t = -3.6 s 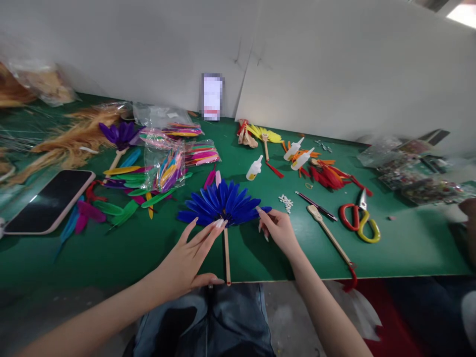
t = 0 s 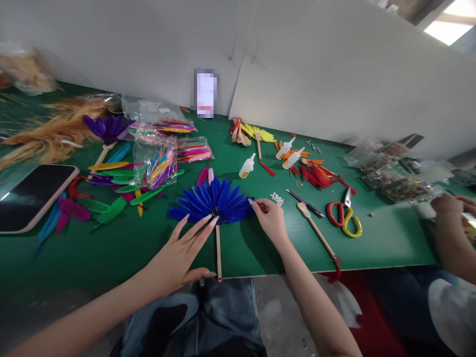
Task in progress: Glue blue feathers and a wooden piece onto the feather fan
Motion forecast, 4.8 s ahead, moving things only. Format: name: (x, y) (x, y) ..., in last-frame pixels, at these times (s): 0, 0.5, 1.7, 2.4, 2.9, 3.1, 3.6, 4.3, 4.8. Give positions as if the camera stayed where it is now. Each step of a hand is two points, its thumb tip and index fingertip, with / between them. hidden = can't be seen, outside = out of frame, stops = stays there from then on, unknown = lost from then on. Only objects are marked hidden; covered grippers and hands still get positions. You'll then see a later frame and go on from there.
left hand: (213, 271)/(217, 226) (213, 271)/(217, 227) (213, 272)/(217, 227) (199, 244)/(190, 206) (179, 231)/(215, 206) (208, 284)/(219, 227) outside/(256, 271) (137, 158)/(120, 138) (142, 136)/(133, 122)
right hand: (251, 200)/(251, 208) (250, 205)/(251, 210) (250, 203)/(250, 209) (273, 201)/(270, 199) (270, 221)/(268, 192) (232, 235)/(234, 197) (264, 267)/(252, 217) (247, 222)/(236, 225) (239, 211)/(229, 210)

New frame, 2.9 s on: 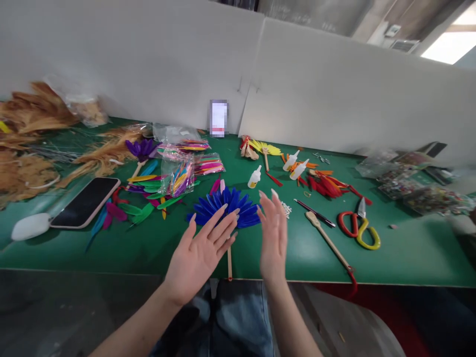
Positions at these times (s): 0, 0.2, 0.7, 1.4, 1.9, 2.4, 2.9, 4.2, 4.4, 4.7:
clear bag of mixed-color feathers: (178, 176) (178, 176) (178, 176) (178, 176) (182, 170) (221, 181) (229, 179) (226, 173) (226, 175) (227, 177)
left hand: (198, 225)/(227, 208) (221, 266)/(230, 225) (264, 336)/(259, 253) (166, 171)/(155, 155) (172, 153)/(166, 143) (177, 155)/(165, 125) (216, 156)/(225, 150) (217, 146)/(219, 149) (218, 149)/(220, 149) (218, 150)/(223, 149)
right hand: (273, 218)/(271, 195) (241, 229)/(242, 199) (267, 253)/(257, 215) (253, 218)/(244, 222) (247, 210)/(239, 211) (220, 188)/(217, 184) (243, 176)/(237, 179) (237, 170)/(233, 168) (238, 172)/(234, 177) (240, 172)/(236, 179)

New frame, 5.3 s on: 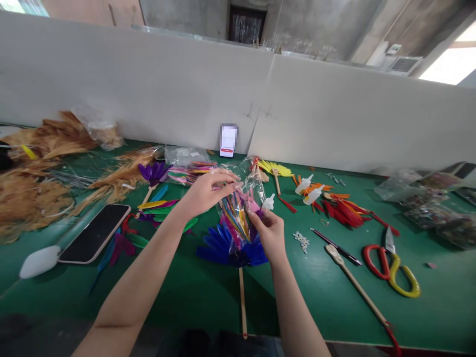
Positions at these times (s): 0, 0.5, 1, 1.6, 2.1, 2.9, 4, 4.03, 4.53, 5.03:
clear bag of mixed-color feathers: (239, 211) (236, 217) (258, 239) (246, 237) (250, 250) (252, 246) (236, 286) (237, 290) (295, 282) (300, 288)
left hand: (239, 185)/(240, 189) (243, 192)/(241, 198) (250, 243)/(263, 242) (232, 246)/(243, 228) (240, 257)/(245, 231) (234, 246)/(240, 227) (231, 256)/(222, 264) (233, 260)/(225, 268) (185, 208)/(186, 205) (191, 189)/(189, 185)
right hand: (248, 211)/(247, 217) (237, 221)/(237, 224) (305, 222)/(256, 213) (276, 243)/(269, 228) (267, 251)/(260, 239) (272, 253)/(262, 233) (243, 338)/(260, 262) (240, 337)/(254, 264) (285, 291)/(278, 266) (295, 301)/(287, 286)

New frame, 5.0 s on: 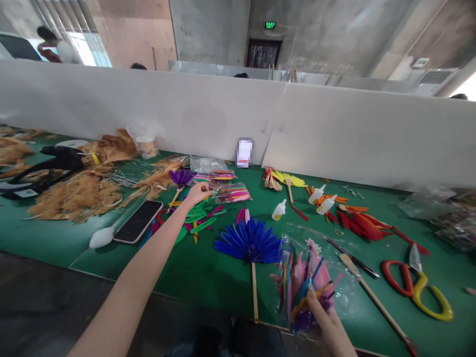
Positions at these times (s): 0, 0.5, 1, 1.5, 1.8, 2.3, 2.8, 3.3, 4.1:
clear bag of mixed-color feathers: (309, 283) (332, 281) (362, 294) (350, 289) (341, 282) (333, 281) (323, 277) (277, 184) (239, 201)
clear bag of pink and multicolored feathers: (232, 193) (235, 194) (236, 192) (236, 195) (237, 197) (235, 188) (232, 185) (227, 167) hidden
left hand: (212, 191)/(210, 188) (218, 194)/(215, 190) (229, 205)/(228, 198) (224, 202)/(224, 201) (215, 207)/(223, 204) (219, 178)/(225, 177) (220, 173)/(225, 173) (211, 137)/(216, 137) unknown
right hand: (302, 288)/(296, 278) (326, 283)/(321, 266) (357, 295)/(350, 275) (343, 291)/(337, 271) (333, 281)/(323, 262) (322, 280)/(317, 263) (316, 276)/(311, 259) (273, 189)/(283, 175) (195, 183)/(206, 168)

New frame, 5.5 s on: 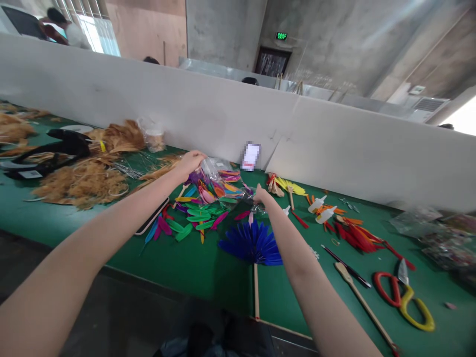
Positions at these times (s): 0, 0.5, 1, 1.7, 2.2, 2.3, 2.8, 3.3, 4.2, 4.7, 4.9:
clear bag of mixed-color feathers: (244, 198) (230, 185) (224, 177) (228, 192) (293, 192) (303, 194) (334, 210) (337, 209) (347, 211) (316, 205) (309, 209)
clear bag of pink and multicolored feathers: (205, 183) (191, 169) (190, 183) (200, 185) (208, 178) (210, 177) (200, 216) stops
light pink feather: hidden hidden hidden hidden (247, 173) (247, 173) (247, 173) (247, 173) (251, 171) (281, 150) (294, 162)
left hand: (204, 160)/(207, 159) (182, 147)/(185, 144) (206, 168)/(211, 162) (222, 170)/(221, 175) unknown
right hand: (249, 190)/(252, 187) (235, 183)/(241, 167) (211, 181)/(239, 163) (236, 172)/(230, 175) (304, 174)/(301, 170) (334, 182)/(335, 179) (365, 192)/(356, 192) (365, 188)/(355, 195) (379, 187)/(373, 193) (314, 193)/(305, 193) (306, 191)/(294, 196)

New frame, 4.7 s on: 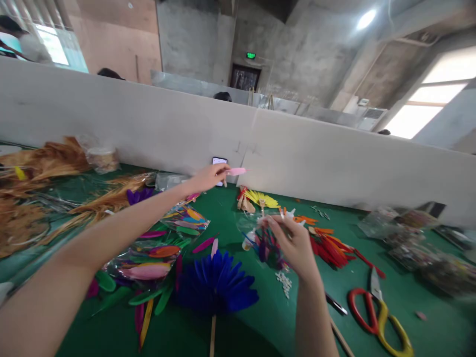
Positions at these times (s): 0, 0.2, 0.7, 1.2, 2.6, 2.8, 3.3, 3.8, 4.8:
clear bag of mixed-color feathers: (269, 243) (256, 253) (237, 305) (231, 302) (230, 282) (232, 282) (220, 271) (160, 191) (177, 200)
light pink feather: (236, 172) (234, 195) (204, 252) (222, 276) (230, 278) hidden hidden hidden hidden
left hand: (228, 173)/(231, 174) (221, 192)/(223, 197) (192, 232)/(197, 233) (212, 276)/(209, 273) (231, 241)/(234, 240) (232, 243)/(235, 243) (211, 240)/(215, 241) (158, 168)/(163, 170) (166, 209)/(159, 203)
right hand: (269, 224)/(261, 225) (257, 226)/(246, 231) (255, 271)/(240, 278) (242, 262)/(230, 262) (235, 258)/(222, 258) (238, 252)/(228, 259) (238, 239)/(229, 243) (234, 256)/(233, 269) (234, 256)/(232, 267)

